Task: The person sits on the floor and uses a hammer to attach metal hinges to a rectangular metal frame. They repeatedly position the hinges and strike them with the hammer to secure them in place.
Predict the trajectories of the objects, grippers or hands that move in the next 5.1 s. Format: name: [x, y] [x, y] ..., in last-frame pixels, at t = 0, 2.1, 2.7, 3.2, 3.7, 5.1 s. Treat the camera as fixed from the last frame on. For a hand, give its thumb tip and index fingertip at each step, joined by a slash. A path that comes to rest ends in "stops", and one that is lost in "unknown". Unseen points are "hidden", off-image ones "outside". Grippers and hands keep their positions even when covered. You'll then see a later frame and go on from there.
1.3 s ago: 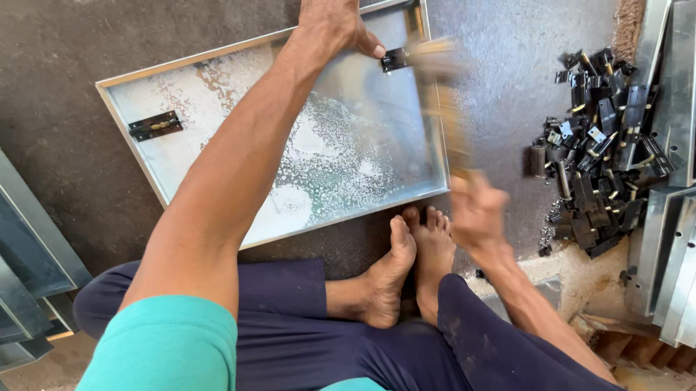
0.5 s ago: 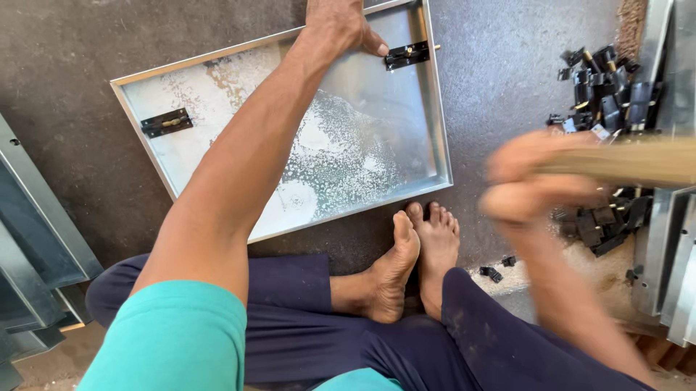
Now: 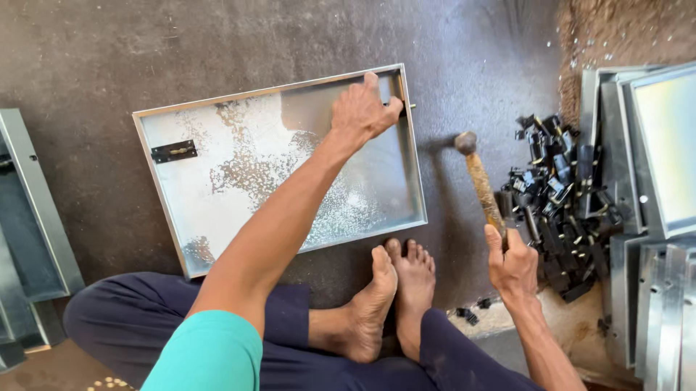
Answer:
wooden-handled hammer: [482, 190] [468, 194] stops
shiny metal tray frame: [669, 147] [669, 147] [669, 147] outside [329, 147] [259, 147]
left hand: [391, 101]/[369, 86] outside [626, 388]/[581, 348] [557, 218]/[540, 199] [238, 184]/[205, 106] [347, 194]/[331, 182]
right hand: [490, 226]/[500, 238] [302, 250]/[292, 232] [565, 145]/[576, 137] [680, 153]/[695, 138] [566, 217]/[576, 207] [523, 242]/[526, 244]

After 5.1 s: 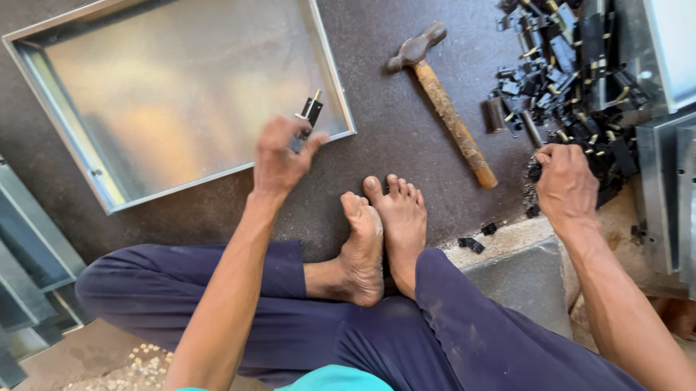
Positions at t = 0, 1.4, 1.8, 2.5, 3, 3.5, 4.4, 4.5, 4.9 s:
wooden-handled hammer: [446, 109] [446, 109] [446, 109] [446, 109] [408, 120] [394, 109] [454, 210] [455, 215] [462, 182]
black hinge with brass pin: [311, 112] [330, 97] [328, 92] [347, 81] stops
thin steel punch: [533, 130] [533, 130] [533, 130] [533, 130] [533, 130] [533, 130] [417, 62] [401, 53] [335, 13]
left hand: [323, 134]/[305, 125] [321, 107]/[318, 95] [324, 111]/[316, 92] [338, 95]/[332, 81] [340, 96]/[336, 85] [342, 87]/[334, 86] [522, 138]/[520, 141] [535, 139]/[538, 138] [337, 24]/[335, 23]
right hand: [541, 155]/[545, 156] [366, 88]/[368, 54] [342, 111]/[354, 104] [431, 111]/[456, 96] [428, 161]/[437, 163] [408, 144]/[420, 162] [462, 244]/[462, 255] [462, 242]/[469, 238] [471, 232]/[468, 227]

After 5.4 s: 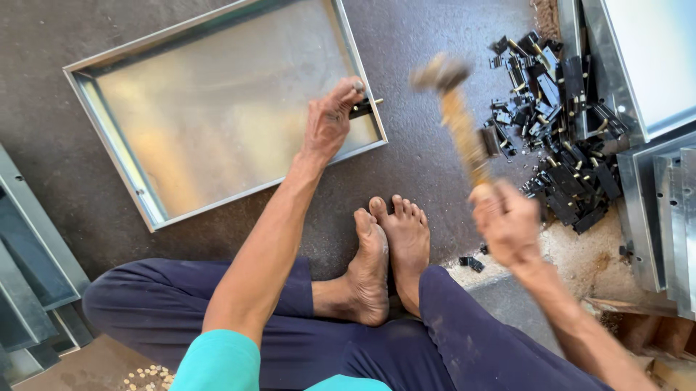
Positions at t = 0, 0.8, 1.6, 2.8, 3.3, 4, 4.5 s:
wooden-handled hammer: [462, 136] [478, 159] [462, 176] [406, 134] [475, 190] [475, 190] [463, 193]
shiny metal tray frame: [226, 106] [226, 106] [226, 106] [226, 106] [226, 106] [239, 102] [243, 119]
black hinge with brass pin: [360, 109] [360, 109] [360, 109] [360, 109] [355, 105] [362, 87] [362, 87]
thin steel punch: [357, 89] [365, 81] [447, 244] stops
thick dark steel cylinder: [488, 141] [488, 141] [351, 67] [354, 84] [410, 165] stops
left hand: [357, 95]/[360, 82] [361, 99]/[370, 86] [354, 80]/[353, 62] [353, 92]/[358, 76] [336, 120]/[331, 105] [337, 156]/[321, 152] [352, 152]/[340, 146]
right hand: [480, 190]/[474, 202] [484, 208]/[482, 226] [471, 223]/[471, 241] [432, 179]/[437, 197] [516, 185]/[521, 175] [406, 175]/[400, 159] [450, 195]/[468, 171]

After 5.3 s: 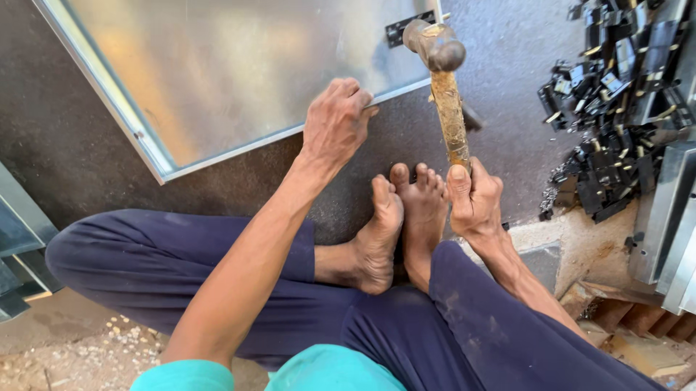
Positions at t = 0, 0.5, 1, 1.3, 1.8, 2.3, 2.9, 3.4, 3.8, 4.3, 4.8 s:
wooden-handled hammer: [449, 114] [458, 115] [466, 112] [455, 116] [501, 83] [481, 150] [474, 123] [460, 119] [449, 110] [480, 141] [483, 150]
shiny metal tray frame: [256, 54] [251, 53] [233, 47] [233, 34] [242, 32] [247, 32] [214, 32] [225, 34] [219, 43] [219, 41] outside
black hinge with brass pin: [407, 29] [407, 29] [407, 29] [416, 32] [417, 30] [418, 39] [385, 66] [389, 76] [379, 82] [79, 29] [79, 29]
left hand: [374, 109]/[367, 101] [377, 108]/[369, 99] [385, 53]/[369, 43] [391, 14]/[375, 5] [377, 19]/[375, 8] [400, 20]/[381, 5] [377, 67]/[364, 51] [370, 81]/[374, 62] [368, 76]/[363, 50] [332, 138]/[319, 132] [13, 92]/outside
right hand: [456, 164]/[454, 176] [462, 166]/[458, 187] [472, 170]/[464, 184] [473, 166]/[465, 182] [502, 157]/[487, 171] [485, 193]/[482, 191] [493, 173]/[467, 193] [480, 154]/[455, 180] [483, 153]/[471, 181] [484, 194]/[492, 180] [419, 121]/[436, 102]

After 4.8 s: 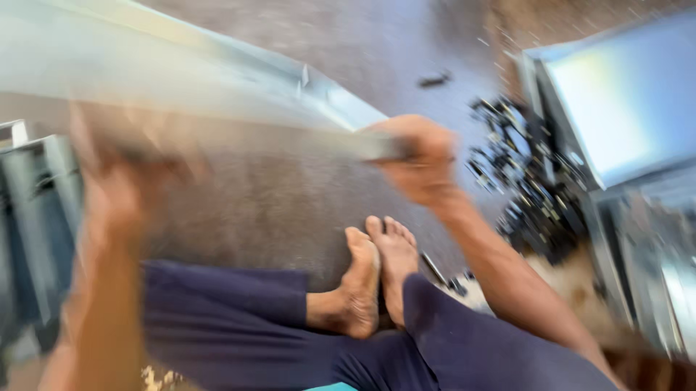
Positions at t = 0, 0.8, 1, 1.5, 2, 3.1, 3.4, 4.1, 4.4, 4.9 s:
wooden-handled hammer: [466, 214] [476, 228] [476, 228] [476, 228] [476, 228] [476, 228] [476, 228] [477, 219] [416, 160] [403, 138]
shiny metal tray frame: [185, 87] [248, 145] stops
black hinge with brass pin: hidden hidden [553, 109] [355, 155] [326, 162] [331, 91] [337, 87] [342, 92] [342, 100] [346, 95]
left hand: [150, 139]/[141, 126] [347, 215]/[328, 214] [415, 179]/[406, 162] [359, 195]/[351, 170] [321, 197]/[311, 176] [324, 118]/[320, 103] [331, 115]/[327, 102] [338, 111]/[331, 105] [342, 113]/[333, 110] [344, 110]/[336, 107]
right hand: [366, 154]/[371, 139] [546, 123]/[560, 86] [553, 116]/[560, 90] [486, 229]/[499, 219] [512, 206]/[519, 204] [340, 115]/[352, 113] [347, 110]/[355, 112] [457, 215]/[467, 210] [404, 170]/[412, 185] [398, 151]/[410, 166]

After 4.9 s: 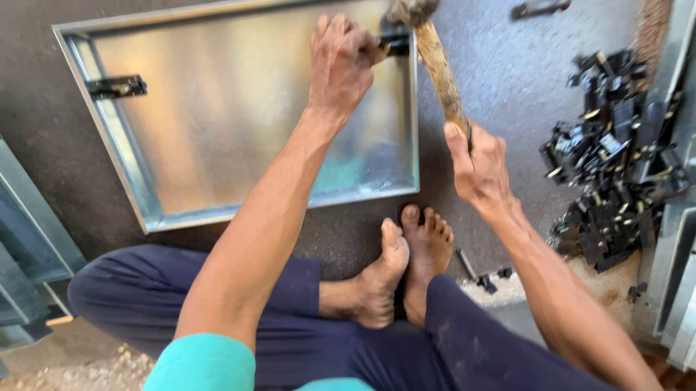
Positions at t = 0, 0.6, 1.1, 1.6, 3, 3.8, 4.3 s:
wooden-handled hammer: [440, 76] [567, 146] [499, 149] [515, 153] [476, 207] [488, 157] [449, 70]
black hinge with brass pin: [394, 46] [412, 52] stops
thin steel punch: [468, 266] [448, 173] [425, 63] hidden [546, 118] [401, 7] [409, 13]
left hand: [381, 54]/[372, 51] [473, 265]/[477, 263] [461, 136]/[481, 111] outside [526, 101]/[553, 100] [402, 20]/[403, 11] [404, 33]/[410, 22]
right hand: [451, 128]/[458, 143] [563, 200]/[552, 223] [512, 190]/[505, 212] [518, 201]/[510, 221] [489, 247]/[491, 249] [499, 213]/[491, 221] [488, 150]/[489, 169]

